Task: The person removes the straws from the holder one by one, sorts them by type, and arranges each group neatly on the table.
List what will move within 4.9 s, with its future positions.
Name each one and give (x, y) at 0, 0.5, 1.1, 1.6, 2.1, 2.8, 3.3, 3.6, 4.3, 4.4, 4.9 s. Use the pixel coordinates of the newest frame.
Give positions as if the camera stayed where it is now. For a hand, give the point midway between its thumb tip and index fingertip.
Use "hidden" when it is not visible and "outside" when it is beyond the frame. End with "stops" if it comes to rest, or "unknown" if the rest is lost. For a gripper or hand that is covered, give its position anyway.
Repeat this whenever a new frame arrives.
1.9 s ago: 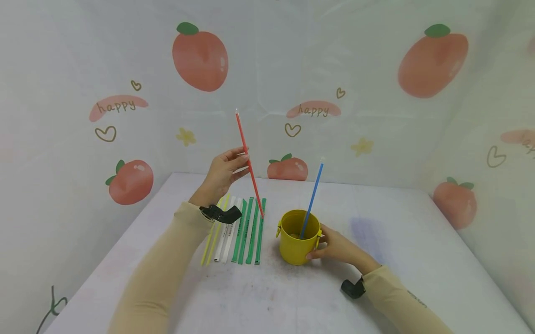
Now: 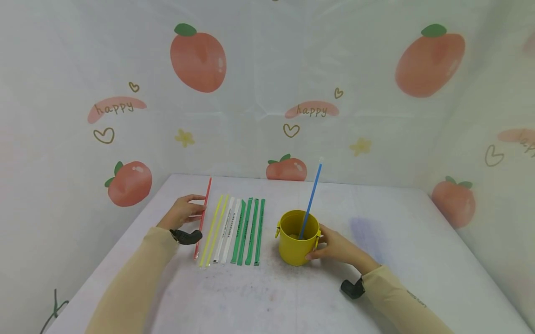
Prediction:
red straw: (203, 218) (202, 227) stops
left hand: (201, 204) (203, 215) (205, 217) (204, 217) (204, 217) (203, 218) (203, 217) (202, 216) (232, 190) (241, 188) (274, 189)

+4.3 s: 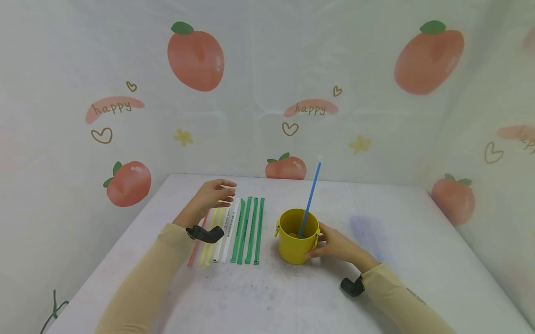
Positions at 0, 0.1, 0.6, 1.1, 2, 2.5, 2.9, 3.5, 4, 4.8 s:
blue straw: (310, 199) (310, 199) (310, 199) (310, 199) (310, 199) (311, 199) (312, 199) (306, 191) (294, 176) (256, 167)
left hand: (231, 189) (240, 187) (273, 188) (292, 186) (307, 196) (309, 202) (310, 205) (304, 195) (294, 171) (253, 153)

